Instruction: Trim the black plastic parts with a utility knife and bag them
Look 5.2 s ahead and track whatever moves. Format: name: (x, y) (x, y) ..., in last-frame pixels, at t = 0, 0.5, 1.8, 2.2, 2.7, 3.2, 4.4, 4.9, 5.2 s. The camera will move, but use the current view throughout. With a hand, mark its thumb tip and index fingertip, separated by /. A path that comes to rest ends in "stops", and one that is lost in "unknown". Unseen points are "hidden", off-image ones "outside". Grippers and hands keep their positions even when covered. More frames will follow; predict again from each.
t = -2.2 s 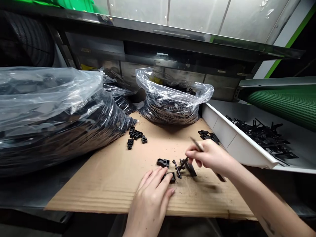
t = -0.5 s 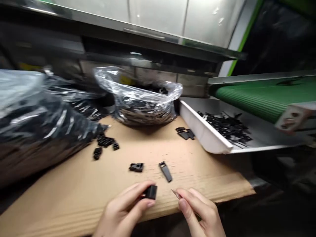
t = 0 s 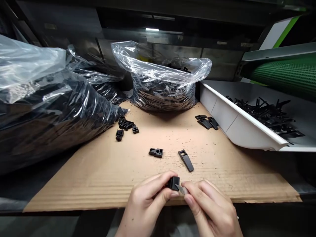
utility knife: (184, 192) (194, 189) (186, 184) (185, 183) (184, 193) (184, 222) (193, 184) (189, 186) (186, 187)
black plastic buckle clip: (173, 183) (174, 184) (172, 182) (173, 184) (174, 189) (175, 190) (173, 179) hidden hidden
left hand: (172, 188)/(178, 179) (170, 191)/(179, 177) (176, 186)/(183, 184) (176, 186)/(182, 185) (174, 191)/(183, 190) (170, 192)/(182, 187) (177, 187)/(178, 175) unknown
right hand: (189, 197)/(179, 188) (197, 191)/(188, 192) (190, 192)/(183, 185) (190, 191)/(182, 183) (186, 195)/(183, 213) (186, 214)/outside (184, 183)/(178, 179) unknown

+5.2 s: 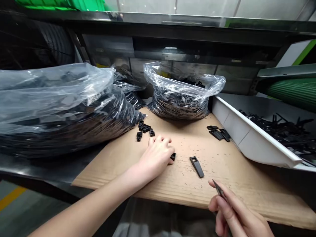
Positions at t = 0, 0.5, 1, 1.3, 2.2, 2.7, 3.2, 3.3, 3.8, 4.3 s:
utility knife: (198, 186) (194, 187) (201, 181) (192, 185) (208, 182) (198, 182) (196, 184) (194, 185) (193, 206) (198, 187)
black plastic buckle clip: (172, 157) (183, 180) (183, 183) (183, 184) (183, 184) (183, 178) (183, 181) (183, 183) (185, 186) (186, 188)
left hand: (173, 158)/(176, 158) (182, 184)/(190, 178) (182, 187)/(190, 179) (180, 187)/(189, 177) (186, 190)/(192, 181) (186, 183)/(190, 174) (184, 186)/(189, 176) (184, 187)/(190, 180) (184, 187)/(193, 183) (179, 187)/(193, 186)

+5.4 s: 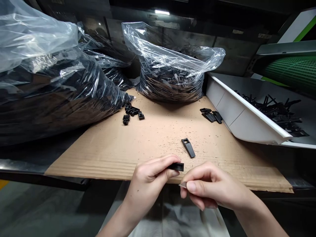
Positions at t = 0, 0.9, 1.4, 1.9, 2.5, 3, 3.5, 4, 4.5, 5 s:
utility knife: (184, 186) (204, 173) (230, 185) (200, 165) (183, 163) (183, 162) (186, 153) (194, 158) (194, 166) (208, 179)
black tapered plastic lever: (188, 148) (188, 148) (188, 148) (174, 160) (175, 161) (175, 159) (175, 162) (175, 165) (171, 163) (182, 158)
right hand: (184, 187)/(183, 204) (195, 159)/(187, 162) (231, 165)/(216, 155) (206, 170)/(196, 167) (189, 165)/(186, 174) (187, 162)/(186, 174) (191, 154)/(188, 164) (183, 155)/(177, 152) (194, 170)/(183, 162) (187, 171)/(183, 172)

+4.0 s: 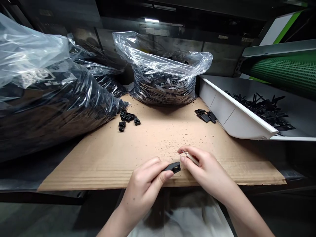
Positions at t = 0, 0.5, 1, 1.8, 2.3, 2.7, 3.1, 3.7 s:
utility knife: (192, 159) (192, 167) (205, 179) (187, 167) (189, 167) (188, 161) (194, 167) (184, 173)
black tapered plastic lever: (172, 168) (169, 167) (179, 160) (177, 161) (179, 164) (180, 166) (176, 170) (175, 174)
left hand: (169, 171)/(174, 174) (162, 161)/(165, 175) (173, 161)/(172, 149) (175, 164)/(183, 166) (178, 167)/(184, 169) (179, 167)/(186, 168) (174, 162)/(179, 175) (173, 163)/(175, 182)
right hand: (181, 157)/(175, 155) (192, 172)/(181, 165) (185, 173)/(181, 175) (192, 174)/(183, 165) (196, 174)/(187, 165) (194, 169)/(186, 165) (199, 173)/(190, 173) (191, 177)/(182, 180)

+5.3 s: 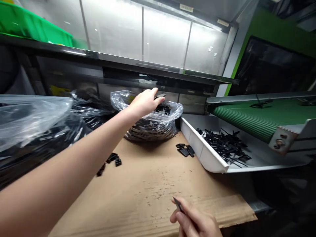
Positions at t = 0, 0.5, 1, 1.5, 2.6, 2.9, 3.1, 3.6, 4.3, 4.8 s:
utility knife: hidden hidden hidden (173, 193) (166, 217) (168, 208) (179, 209) (170, 219) (174, 222) (166, 213)
black tapered plastic lever: hidden hidden hidden (156, 205) (156, 218) (156, 220) (155, 220) (152, 222) (155, 204) (157, 207)

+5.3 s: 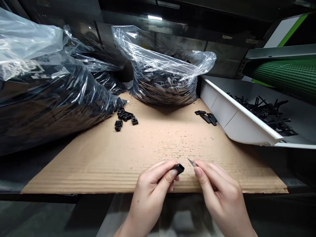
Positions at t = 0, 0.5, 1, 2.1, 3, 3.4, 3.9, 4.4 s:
utility knife: (193, 164) (185, 170) (194, 169) (204, 171) (211, 170) (221, 120) (201, 144) (182, 162)
black tapered plastic lever: (178, 169) (178, 170) (177, 173) (178, 183) (177, 58) hidden hidden hidden
black tapered plastic lever: (200, 113) (200, 113) (200, 113) (200, 113) (200, 113) (195, 125) (183, 151) (169, 164)
left hand: (175, 172)/(184, 175) (176, 170)/(184, 173) (174, 169)/(181, 183) (176, 176)/(174, 200) (176, 68)/(174, 70) (178, 105)/(177, 88) (162, 153)/(175, 150) (167, 169)/(169, 168)
right hand: (197, 174)/(189, 167) (191, 176)/(183, 168) (197, 177)/(189, 177) (191, 173)/(184, 171) (203, 166)/(195, 166) (194, 108)/(196, 105) (180, 149)/(180, 146) (188, 166)/(180, 166)

